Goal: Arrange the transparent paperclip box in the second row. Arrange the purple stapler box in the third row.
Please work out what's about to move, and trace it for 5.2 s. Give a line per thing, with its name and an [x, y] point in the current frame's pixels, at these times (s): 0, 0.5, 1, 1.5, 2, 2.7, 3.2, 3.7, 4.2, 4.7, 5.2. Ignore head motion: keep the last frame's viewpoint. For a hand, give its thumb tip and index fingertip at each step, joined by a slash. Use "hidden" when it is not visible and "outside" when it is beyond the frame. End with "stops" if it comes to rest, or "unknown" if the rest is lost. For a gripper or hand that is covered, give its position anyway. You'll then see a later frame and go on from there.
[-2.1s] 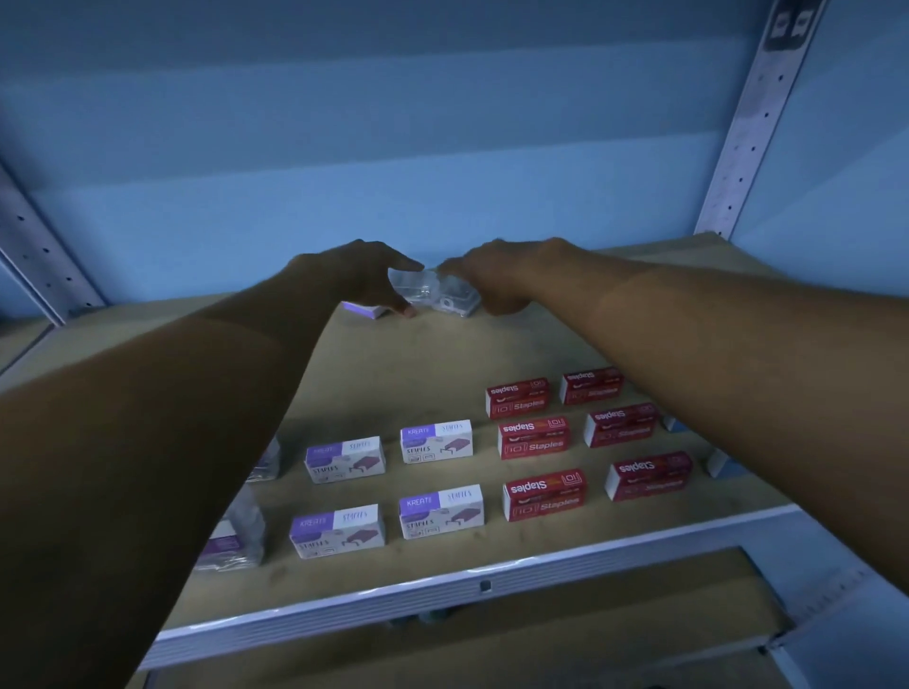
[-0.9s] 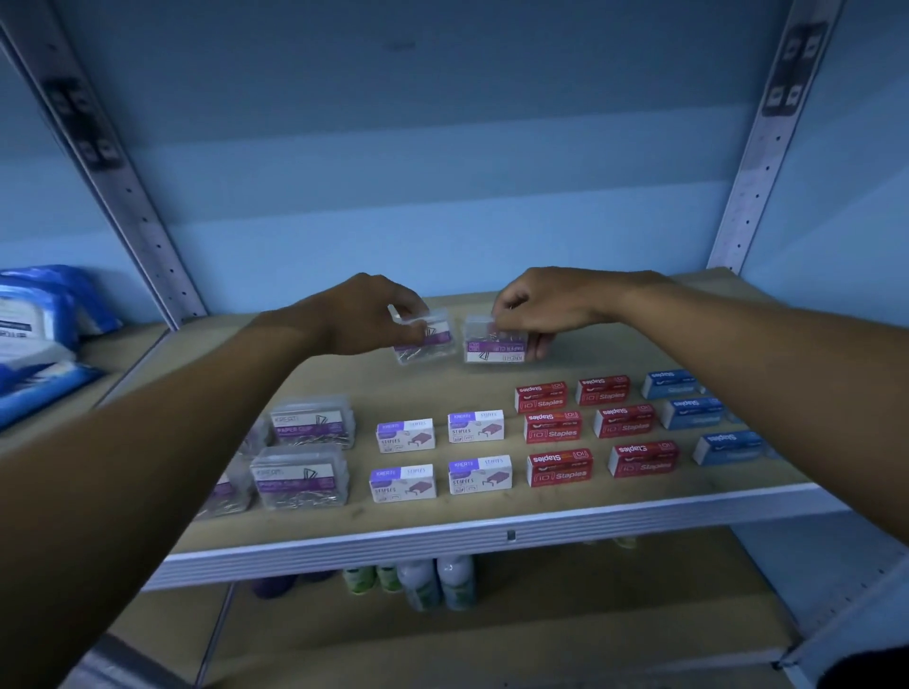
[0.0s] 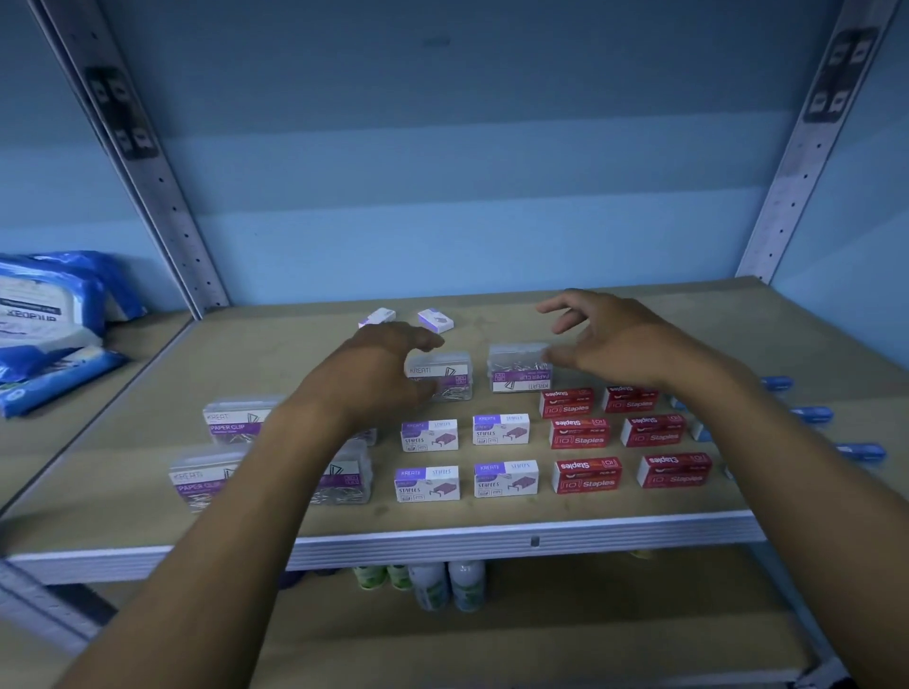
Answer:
transparent paperclip box: [442, 376] [445, 377] [444, 377] [444, 376] [444, 377] [293, 364] [276, 389] [286, 388] stops
transparent paperclip box: [520, 368] [519, 357] [526, 353] [513, 367] [513, 367] [377, 364] [345, 381] stops
purple and white staple box: [378, 318] [378, 318] [378, 318] [378, 318] [378, 318] [378, 318] [378, 318] [378, 318] [381, 318] [389, 321] [407, 330]
purple and white staple box: [436, 321] [436, 321] [436, 321] [436, 321] [436, 321] [436, 321] [436, 321] [436, 321] [428, 317] [430, 316] [465, 330]
left hand: [435, 380]/[441, 336] [432, 369]/[444, 346] [426, 371]/[443, 349] [429, 373]/[442, 345] [438, 378]/[443, 352] [289, 354]/[300, 327] [264, 383]/[278, 357] [300, 334]/[301, 303] [377, 329]/[370, 305] [392, 325]/[389, 312] [404, 334]/[413, 314]
right hand: [540, 351]/[535, 309] [539, 355]/[528, 331] [522, 357]/[495, 289] [510, 367]/[494, 294] [529, 367]/[517, 345] [401, 359]/[393, 336] [367, 382]/[366, 358] [431, 329]/[428, 319] [418, 319]/[419, 298] [433, 325]/[416, 313] [469, 350]/[455, 327]

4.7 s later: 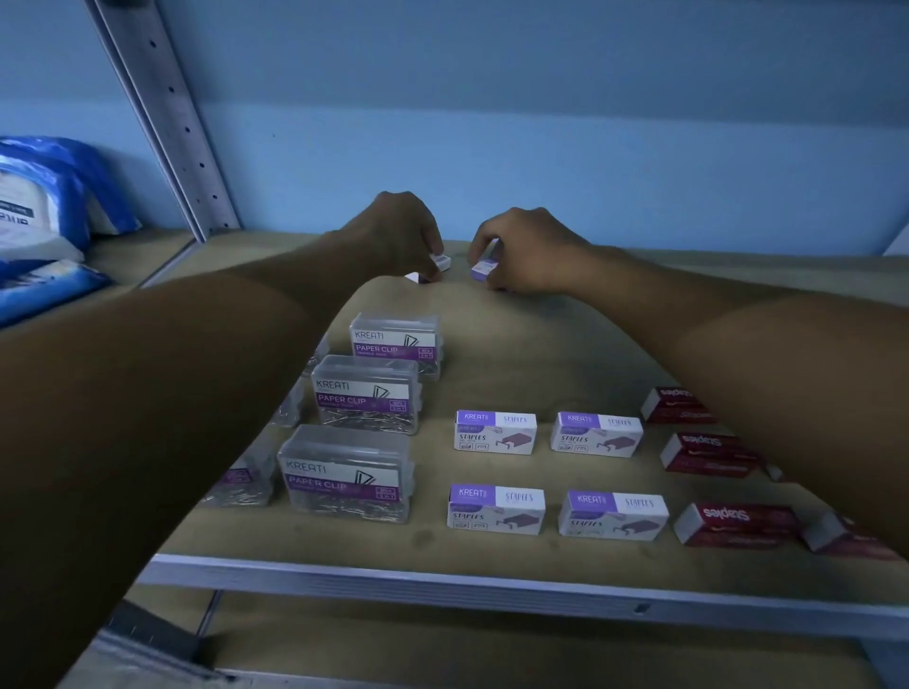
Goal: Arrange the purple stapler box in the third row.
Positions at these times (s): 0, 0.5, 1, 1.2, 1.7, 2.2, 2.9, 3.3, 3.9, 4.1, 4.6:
purple and white staple box: [433, 267] [462, 279] [506, 340] [503, 353] [488, 356] [486, 357] [501, 370] [496, 376] stops
purple and white staple box: [486, 266] [537, 288] [569, 348] [579, 366] [579, 363] [580, 365] [580, 370] [583, 381] [630, 398] stops
left hand: [438, 272]/[435, 255] [459, 285]/[471, 259] [498, 344]/[520, 329] [496, 351]/[515, 345] [470, 292]/[531, 329] [467, 360]/[520, 373] [499, 385]/[493, 362] [506, 392]/[482, 373] [569, 306]/[582, 273] [713, 358]/[722, 292] [851, 475]/[858, 416]
right hand: [490, 277]/[471, 259] [543, 315]/[525, 282] [570, 357]/[554, 339] [580, 370]/[564, 349] [575, 370]/[562, 347] [577, 371]/[560, 349] [576, 377]/[560, 352] [577, 383]/[561, 361] [649, 321]/[632, 285] [769, 363]/[756, 310] outside

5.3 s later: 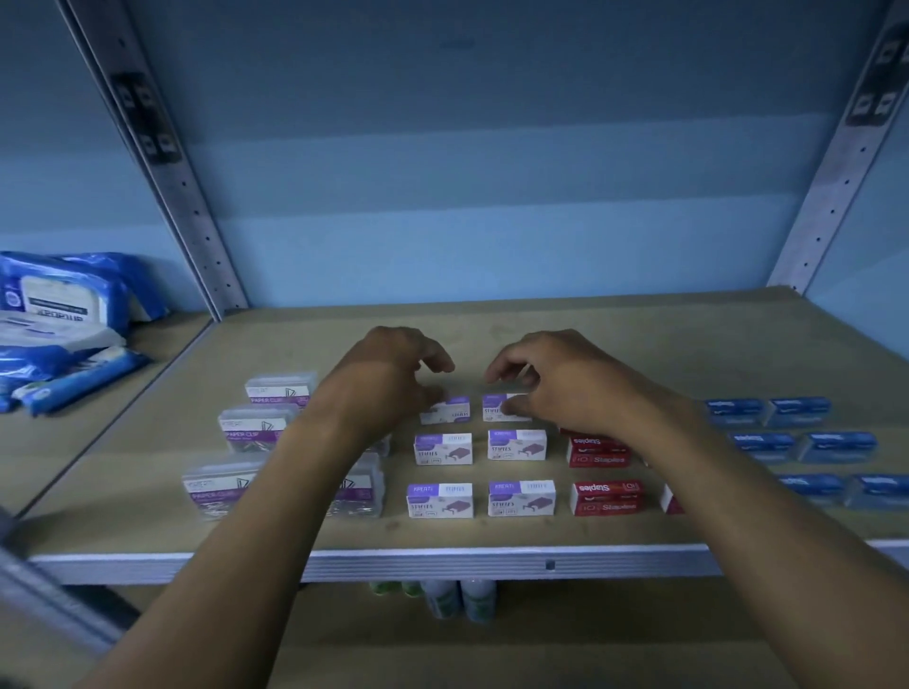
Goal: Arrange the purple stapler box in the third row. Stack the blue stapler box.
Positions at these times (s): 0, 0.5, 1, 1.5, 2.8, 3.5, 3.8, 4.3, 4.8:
left hand: [441, 389]/[451, 366] [472, 402]/[461, 376] [468, 371]/[458, 366] [424, 392]/[473, 405] [565, 419]/[568, 382] [851, 507]/[801, 451] [838, 501]/[798, 459] [847, 500]/[812, 463] [822, 449]/[777, 411]
right hand: [502, 406]/[486, 377] [505, 405]/[487, 390] [514, 399]/[491, 394] [521, 398]/[494, 396] [612, 383]/[582, 364] [884, 492]/[835, 456] [892, 501]/[856, 479] [879, 500]/[840, 475] [895, 441]/[867, 419]

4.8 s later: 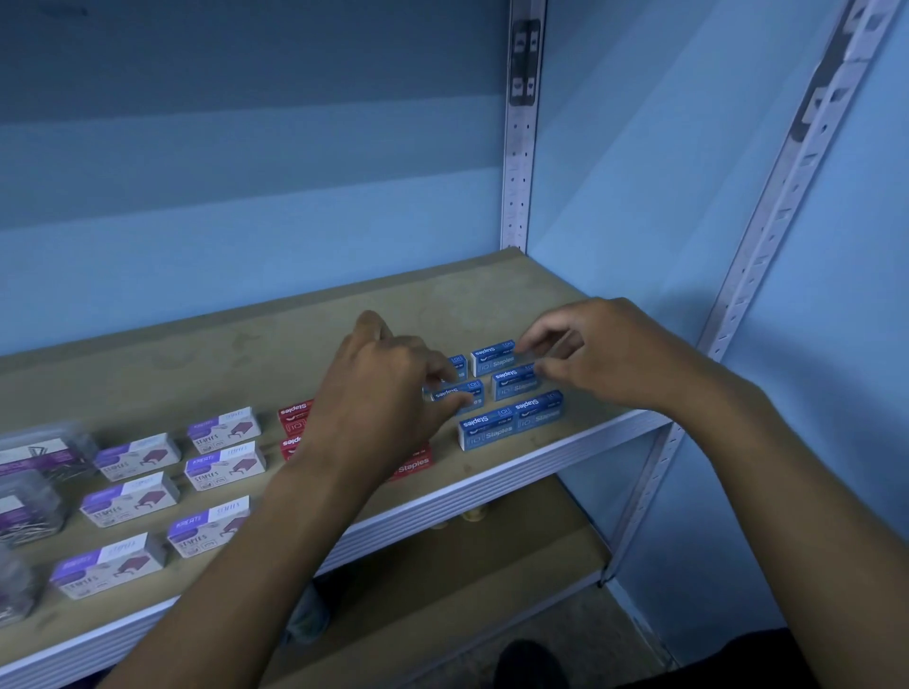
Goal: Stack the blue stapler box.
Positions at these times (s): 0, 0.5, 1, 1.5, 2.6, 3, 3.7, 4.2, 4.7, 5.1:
blue staple box: [456, 365] [456, 365] [456, 365] [456, 365] [456, 365] [445, 370] [466, 364] [480, 390] [487, 397] [478, 402]
blue staple box: [493, 358] [493, 358] [493, 358] [493, 358] [493, 358] [494, 355] [509, 353] [523, 379] [519, 387] [527, 388]
blue staple box: [460, 395] [462, 397] [481, 397] [485, 407] stops
blue staple box: [516, 381] [512, 382] [524, 385] [524, 399] [530, 397] stops
left hand: [478, 390]/[455, 364] [470, 391]/[450, 369] [488, 391]/[468, 375] [481, 395]/[476, 388] [454, 365]/[432, 335] [442, 365]/[434, 350] [457, 355]/[454, 341] [468, 383]/[467, 366] [487, 396]/[472, 383] [503, 422]/[477, 383]
right hand: [538, 366]/[518, 353] [513, 378]/[492, 370] [526, 384]/[503, 371] [531, 383]/[501, 391] [508, 350]/[481, 311] [490, 358]/[466, 348] [512, 348]/[489, 344] [524, 371]/[501, 373] [525, 377]/[495, 377] [538, 417]/[502, 394]

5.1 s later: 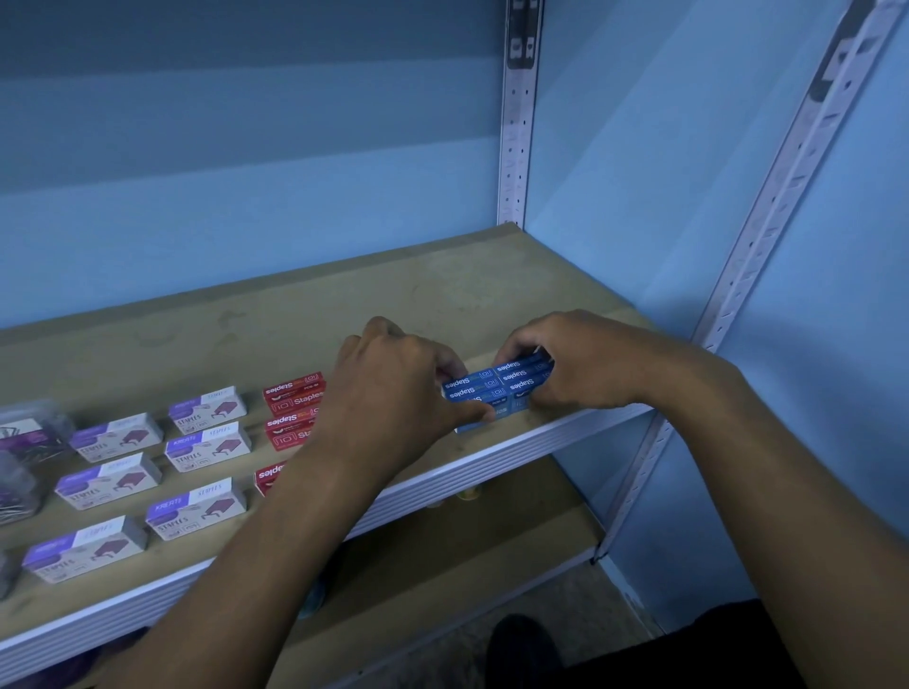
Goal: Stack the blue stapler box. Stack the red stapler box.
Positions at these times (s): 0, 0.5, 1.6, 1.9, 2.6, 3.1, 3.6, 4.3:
red staple box: [290, 429] [290, 429] [276, 435] [288, 456] [301, 453] [326, 444] stops
red staple box: hidden [374, 405] [374, 408] [375, 422] [380, 428] [383, 425] stops
red staple box: [268, 477] [268, 477] [268, 477] [268, 477] [300, 479] [325, 472] stops
red staple box: [398, 440] [398, 440] [398, 440] [398, 440] [386, 447] [381, 449] [395, 443] [395, 443]
left hand: [496, 403]/[469, 363] [350, 387]/[337, 351] [297, 416]/[293, 376] [305, 432]/[307, 407] [323, 467]/[325, 424] [349, 460]/[341, 415] [295, 389]/[283, 354] [310, 381]/[298, 364]
right hand: [532, 398]/[495, 374] [429, 367]/[403, 336] [376, 397]/[351, 389] [376, 407]/[352, 405] [374, 461]/[354, 423] [374, 457]/[353, 425] [364, 368]/[342, 338] [364, 370]/[339, 367]

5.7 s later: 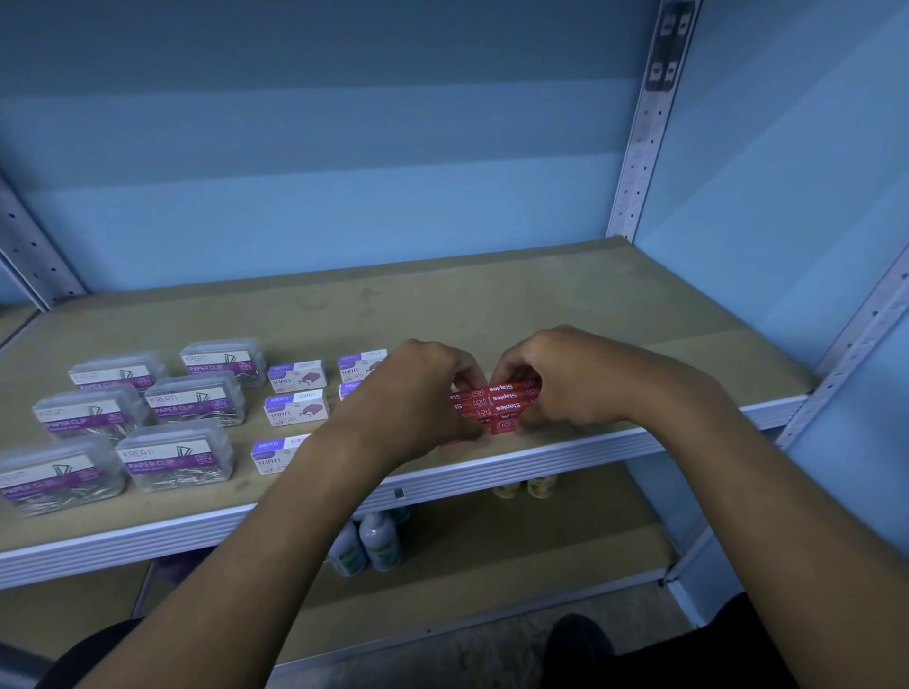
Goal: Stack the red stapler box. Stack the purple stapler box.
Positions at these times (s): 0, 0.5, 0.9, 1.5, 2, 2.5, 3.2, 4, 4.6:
purple and white staple box: [297, 408] [297, 408] [297, 408] [295, 405] [279, 415] [286, 431] [286, 432] [309, 428] [293, 431]
purple and white staple box: [348, 389] [348, 389] [348, 389] [352, 396] [339, 404] [341, 418] [345, 422] [346, 422] [354, 419]
purple and white staple box: [277, 455] [277, 455] [277, 455] [277, 455] [277, 455] [277, 455] [284, 448] [307, 444] [294, 452]
purple and white staple box: [383, 439] [383, 439] [383, 439] [383, 439] [383, 439] [383, 439] [363, 437] [352, 439] [356, 439]
left hand: [487, 432]/[486, 383] [470, 406]/[470, 351] [318, 398]/[326, 364] [313, 409]/[331, 389] [305, 413]/[323, 391] [301, 423]/[326, 405] [322, 452]/[344, 387] [330, 456]/[348, 386] [317, 390]/[326, 327]
right hand: [507, 427]/[486, 384] [486, 400]/[466, 347] [384, 385]/[362, 356] [376, 386]/[347, 385] [364, 389]/[333, 388] [367, 400]/[332, 402] [342, 446]/[333, 419] [355, 446]/[338, 425] [349, 358]/[330, 340]

